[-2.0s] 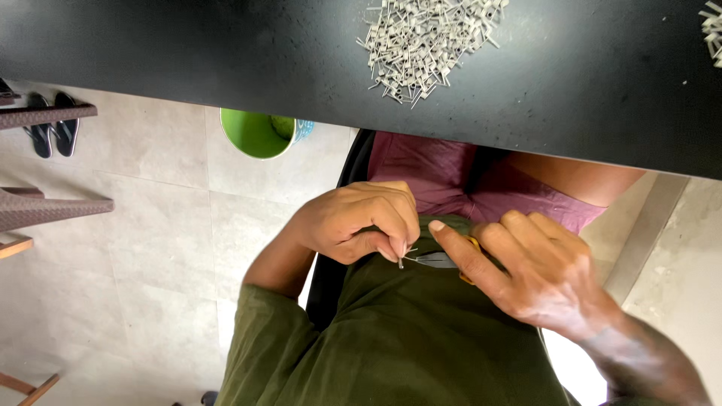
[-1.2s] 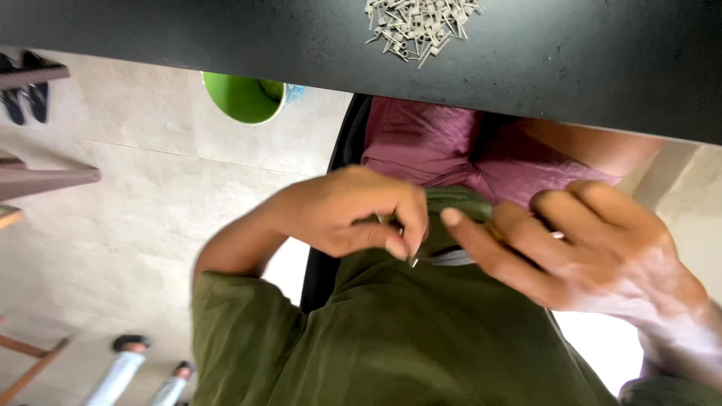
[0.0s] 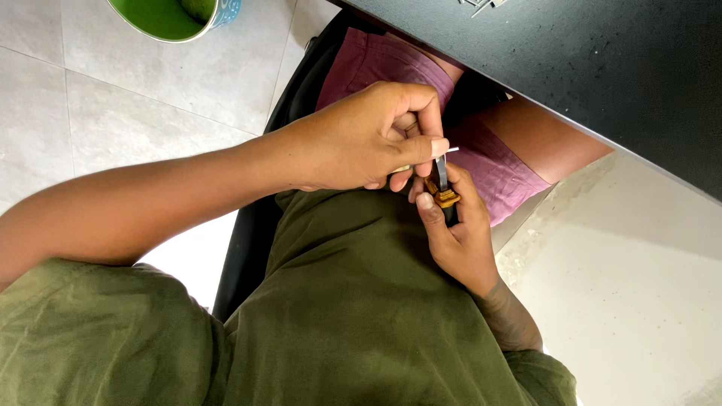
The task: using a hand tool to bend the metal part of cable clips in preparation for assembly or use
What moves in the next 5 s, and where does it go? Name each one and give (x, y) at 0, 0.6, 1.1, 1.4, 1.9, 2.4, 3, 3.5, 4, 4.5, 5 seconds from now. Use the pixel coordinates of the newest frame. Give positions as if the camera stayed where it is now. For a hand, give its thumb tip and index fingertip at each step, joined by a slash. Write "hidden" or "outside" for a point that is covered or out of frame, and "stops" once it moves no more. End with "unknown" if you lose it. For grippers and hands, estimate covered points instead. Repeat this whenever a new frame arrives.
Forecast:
yellow and black pliers: (444, 194) (443, 201) (453, 205) (540, 218) (590, 239) (715, 51) outside outside (642, 243) (566, 221) (479, 201)
yellow-handled awl: (415, 164) (432, 159) (434, 162) (485, 187) outside (473, 188) (443, 195) (484, 186) (527, 202) (477, 172) (447, 167)
small metal clip spring: (441, 157) (436, 163) (436, 167) (484, 190) outside hidden hidden hidden hidden hidden hidden
small metal clip spring: hidden hidden hidden hidden hidden hidden hidden (691, 109) (588, 204) (523, 162) (487, 157)
left hand: (446, 147)/(431, 153) (440, 152)/(424, 155) (439, 160)/(421, 162) (494, 178)/(467, 183) outside (499, 200)/(478, 208) (470, 206)/(451, 212) (509, 209)/(512, 192) (549, 228)/(592, 180) (507, 188)/(513, 157) (472, 176)/(478, 162)
right hand: (423, 194)/(421, 170) (420, 199)/(420, 175) (432, 199)/(433, 176) (516, 216)/(515, 181) (565, 240)/(570, 201) outside outside (705, 117)/(687, 121) (583, 207)/(605, 203) (535, 214)/(570, 204) (460, 195)/(466, 162)

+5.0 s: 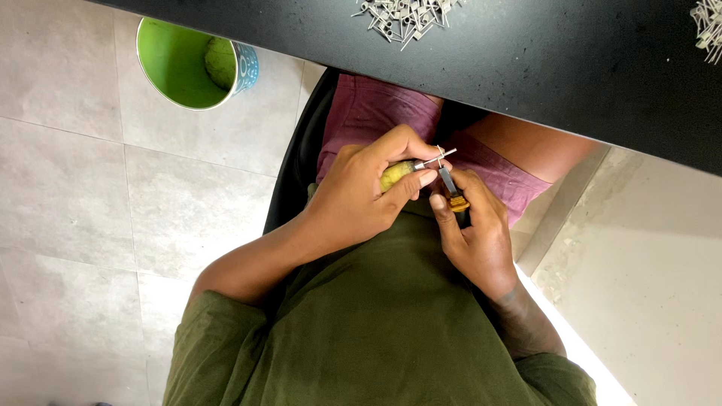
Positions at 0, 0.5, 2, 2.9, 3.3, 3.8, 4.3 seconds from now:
yellow and black pliers: (456, 200) (457, 199) (470, 217) (491, 274) (490, 263) (491, 216) (489, 214)
yellow-handled awl: (407, 169) (410, 158) (408, 183) (439, 303) (449, 294) (448, 186) (449, 183)
small metal clip spring: (440, 156) (439, 153) (450, 185) (453, 296) (456, 292) (477, 180) (477, 177)
left hand: (430, 173)/(434, 161) (427, 161)/(432, 145) (448, 174)/(431, 198) (453, 298)/(413, 325) (464, 288)/(415, 308) (476, 166)/(481, 187) (480, 162)/(477, 183)
right hand: (436, 196)/(440, 167) (435, 197)/(441, 177) (446, 209)/(447, 192) (503, 247)/(472, 248) (470, 225)/(474, 234) (467, 206)/(475, 178) (469, 201)/(470, 180)

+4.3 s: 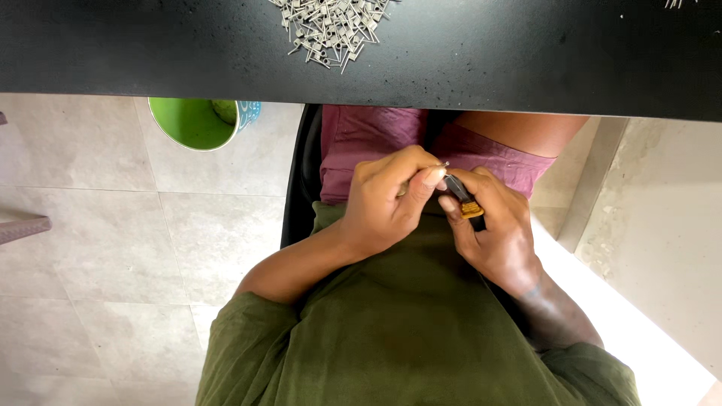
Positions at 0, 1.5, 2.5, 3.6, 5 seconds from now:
yellow and black pliers: (468, 205) (480, 190) (438, 227) (426, 217) (423, 227)
yellow-handled awl: (413, 185) (424, 176) (377, 212) (367, 225) (373, 229)
small metal clip spring: (444, 173) (434, 160) (385, 212) (366, 228) (379, 225)
left hand: (436, 160)/(442, 180) (416, 171)/(428, 157) (366, 211)/(380, 207) (369, 211)/(369, 217) (375, 215)/(367, 219)
right hand: (446, 196)/(443, 175) (469, 174)/(453, 169) (455, 208)/(419, 178) (440, 183)/(394, 172) (437, 204)/(402, 185)

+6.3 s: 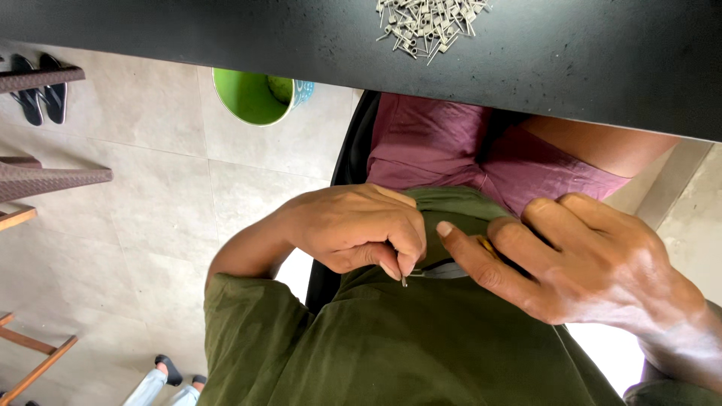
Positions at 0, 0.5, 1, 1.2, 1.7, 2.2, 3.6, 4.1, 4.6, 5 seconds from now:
yellow and black pliers: (465, 266) (504, 225) (473, 205) (471, 206) (472, 211) (474, 212) outside (591, 22) outside (699, 55)
yellow-handled awl: (403, 277) (417, 169) (424, 182) (425, 183) (437, 172) (435, 176) (507, 200) (490, 208) (477, 203) (481, 207)
small metal clip spring: (411, 274) (441, 158) (455, 173) (453, 173) (454, 174) (449, 180) hidden hidden hidden hidden
left hand: (406, 271)/(406, 271) (446, 148)/(429, 165) (448, 162)/(433, 174) (448, 166)/(434, 174) (443, 166)/(430, 174) (438, 171)/(425, 177) (532, 209)/(504, 217) (518, 216)/(503, 227) (505, 214)/(493, 223) (520, 219)/(503, 227)
right hand: (486, 214)/(447, 223) (476, 225)/(474, 196) (451, 209)/(451, 184) (449, 210)/(450, 186) (449, 208)/(453, 192) (452, 211)/(453, 187) (703, 29)/outside outside outside (643, 18)/(636, 21)

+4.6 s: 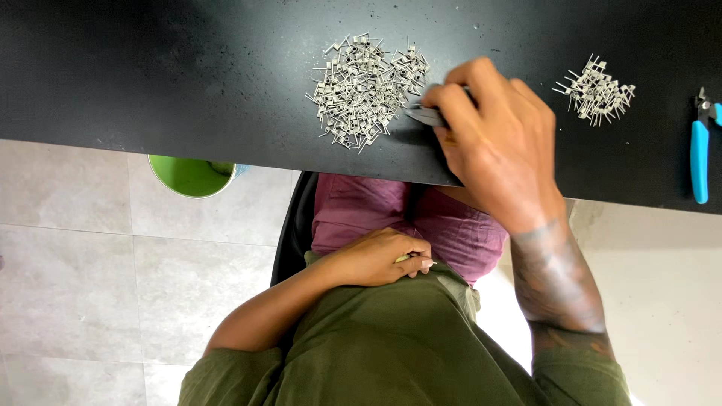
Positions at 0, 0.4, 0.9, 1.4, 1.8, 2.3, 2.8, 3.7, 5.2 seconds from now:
yellow and black pliers: (432, 117) (513, 156) (532, 246) (508, 255) (444, 253) (430, 253) (426, 252) (426, 254) (437, 256)
yellow-handled awl: (407, 257) (409, 260) (418, 235) (419, 251) (380, 235) (382, 236) (378, 233) (401, 212) (404, 226)
small metal clip spring: hidden (467, 127) (477, 228) (458, 241) (407, 221) (410, 220) (406, 219) (405, 217) (411, 228)
left hand: (430, 264)/(422, 272) (439, 267)/(428, 275) (436, 244)/(457, 211) (438, 262)/(452, 235) (399, 237)/(403, 220) (397, 237)/(398, 229) (395, 233)/(398, 227) (388, 221)/(399, 213) (394, 235)/(405, 227)
right hand: (443, 110)/(435, 99) (481, 134)/(477, 136) (475, 233)/(491, 226) (455, 253)/(496, 235) (422, 259)/(421, 235) (412, 253)/(414, 234) (408, 254)/(408, 231) (406, 256)/(405, 241) (416, 255)/(412, 241)

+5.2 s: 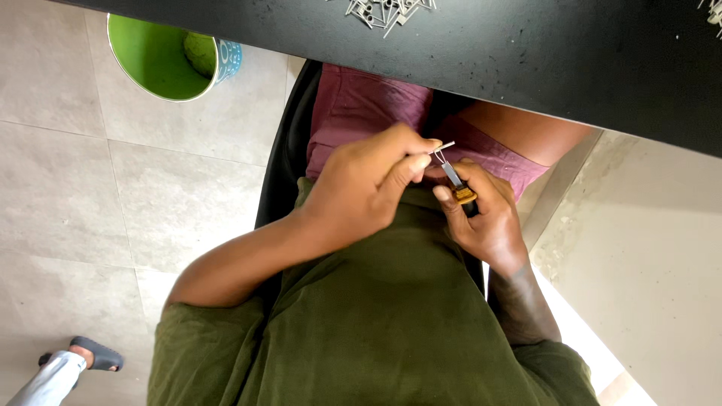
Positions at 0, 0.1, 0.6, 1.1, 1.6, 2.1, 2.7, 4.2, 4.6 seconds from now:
yellow and black pliers: (461, 192) (460, 190) (456, 184) (462, 188) (457, 191) (461, 205) (482, 267) (490, 201) (501, 202)
yellow-handled awl: (434, 150) (430, 157) (433, 138) (402, 159) (397, 163) (400, 167) (434, 296) (437, 164) (456, 175)
small metal clip spring: (439, 155) (438, 157) (435, 145) (438, 144) (436, 156) (439, 167) (444, 288) (470, 160) (468, 168)
left hand: (421, 160)/(433, 152) (427, 154)/(433, 164) (426, 149)/(434, 140) (427, 145)/(435, 145) (433, 142)/(435, 158) (437, 152)/(439, 174) (448, 289)/(406, 313) (470, 150)/(469, 173) (465, 150)/(461, 193)
right hand: (437, 189)/(433, 172) (435, 185)/(433, 168) (432, 175)/(427, 163) (436, 182)/(430, 168) (431, 185)/(427, 170) (437, 198)/(429, 184) (492, 252)/(467, 243) (465, 188)/(465, 171) (478, 191)/(473, 175)

